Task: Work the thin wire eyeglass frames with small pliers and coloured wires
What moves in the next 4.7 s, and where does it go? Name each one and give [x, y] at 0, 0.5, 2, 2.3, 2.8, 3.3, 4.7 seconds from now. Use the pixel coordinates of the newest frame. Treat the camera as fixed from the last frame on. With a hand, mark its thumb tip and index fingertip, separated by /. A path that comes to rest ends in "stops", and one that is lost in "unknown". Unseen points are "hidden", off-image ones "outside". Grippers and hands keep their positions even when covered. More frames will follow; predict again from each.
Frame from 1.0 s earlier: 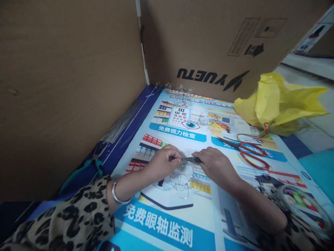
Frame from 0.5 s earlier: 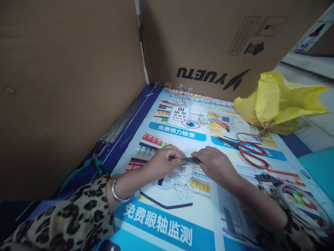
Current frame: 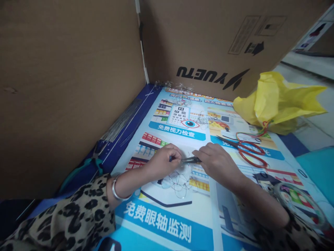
small yellow-handled pliers: [193, 160] [193, 160] [195, 162] [198, 160] [200, 156] [201, 157] [199, 159]
thin wire eyeglass frame: [178, 180] [179, 180] [179, 181] [178, 177] [179, 169] [183, 171] [183, 171]
left hand: [178, 161]/[181, 165] [178, 160]/[180, 164] [177, 162]/[181, 167] [177, 161]/[179, 164] [174, 153]/[176, 155] [179, 158]/[179, 160] [184, 154]/[187, 156]
right hand: [200, 157]/[194, 155] [199, 156]/[195, 155] [195, 162]/[188, 161] [196, 161]/[190, 160] [191, 164]/[189, 159] [194, 163]/[193, 163] [195, 164]/[189, 162]

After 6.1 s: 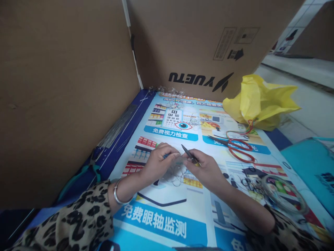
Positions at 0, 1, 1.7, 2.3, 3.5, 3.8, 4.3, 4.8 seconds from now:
small yellow-handled pliers: [191, 156] [191, 158] [188, 160] [187, 159] [185, 160] [194, 156] [190, 161] [189, 162]
thin wire eyeglass frame: [176, 170] [176, 169] [176, 171] [176, 171] [177, 178] stops
left hand: [178, 154]/[180, 158] [177, 153]/[177, 157] [174, 151]/[176, 155] [175, 151]/[175, 156] [176, 162]/[178, 164] [175, 159]/[177, 161] [176, 161]/[177, 165] [175, 160]/[177, 166]
right hand: [186, 160]/[184, 159] [187, 161]/[184, 157] [187, 163]/[181, 162] [184, 162]/[183, 162] [181, 163]/[183, 165] [188, 161]/[189, 160] [197, 160]/[197, 161] [197, 160]/[196, 162]

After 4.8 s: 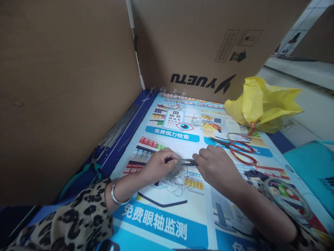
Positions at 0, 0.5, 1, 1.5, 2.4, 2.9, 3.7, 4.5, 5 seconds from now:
right hand: [198, 161]/[198, 163] [198, 162]/[198, 166] [197, 163]/[198, 165] [197, 163]/[198, 166] [197, 165]/[198, 166] [197, 165]/[198, 168] [192, 168]/[191, 170] [197, 165]/[198, 167] [203, 166]/[202, 169]

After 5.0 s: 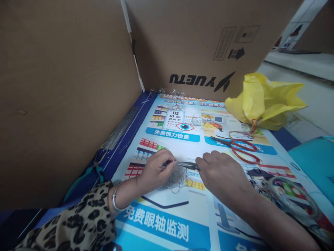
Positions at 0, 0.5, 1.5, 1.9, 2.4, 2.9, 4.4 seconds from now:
small yellow-handled pliers: [191, 165] [191, 166] [197, 161] [194, 166] [192, 166] [193, 167] [191, 163]
right hand: [203, 166]/[202, 169] [203, 166]/[202, 169] [197, 163]/[199, 166] [203, 166]/[202, 170] [202, 165]/[202, 171] [201, 166]/[201, 171] [187, 168]/[193, 172]

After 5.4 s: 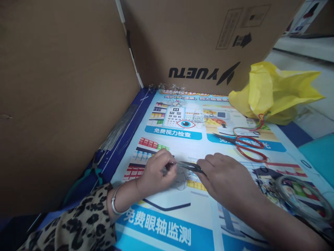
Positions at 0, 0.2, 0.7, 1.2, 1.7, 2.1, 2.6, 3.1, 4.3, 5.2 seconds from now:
small yellow-handled pliers: [192, 167] [191, 168] [192, 166] [189, 160] [188, 157] [186, 157] [187, 157] [186, 158] [187, 157] [187, 164]
thin wire eyeglass frame: [179, 176] [179, 174] [180, 167] [177, 160] [178, 155] [177, 155] [177, 155] [177, 156] [176, 159] [168, 176]
left hand: [173, 165]/[176, 168] [173, 167]/[176, 168] [172, 165]/[175, 167] [169, 158]/[171, 160] [167, 154]/[169, 156] [167, 155]/[169, 158] [167, 155]/[169, 157] [167, 155]/[169, 158] [167, 155]/[171, 156] [168, 161]/[163, 159]
right hand: [199, 170]/[202, 171] [201, 170]/[202, 172] [203, 170]/[203, 172] [198, 165]/[199, 163] [195, 162]/[197, 157] [192, 161]/[194, 160] [192, 162]/[194, 160] [190, 162]/[193, 161] [192, 162]/[194, 164] [187, 169]/[194, 171]

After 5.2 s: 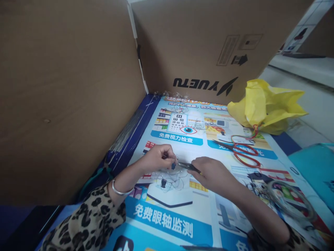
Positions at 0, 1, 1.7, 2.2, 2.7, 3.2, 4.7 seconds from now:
small yellow-handled pliers: [190, 167] [188, 169] [191, 164] [190, 160] [188, 155] [186, 151] [205, 158]
thin wire eyeglass frame: [173, 176] [171, 179] [175, 175] [176, 168] [176, 171] [179, 166] [176, 173]
left hand: [174, 163]/[170, 160] [178, 166]/[173, 163] [177, 158]/[177, 162] [171, 154]/[173, 153] [171, 155]/[173, 153] [171, 151]/[174, 150] [173, 154]/[174, 155]
right hand: [190, 170]/[196, 173] [186, 172]/[194, 177] [191, 169]/[192, 170] [191, 163]/[194, 164] [183, 161]/[183, 157] [184, 158]/[183, 154] [180, 168]/[181, 156]

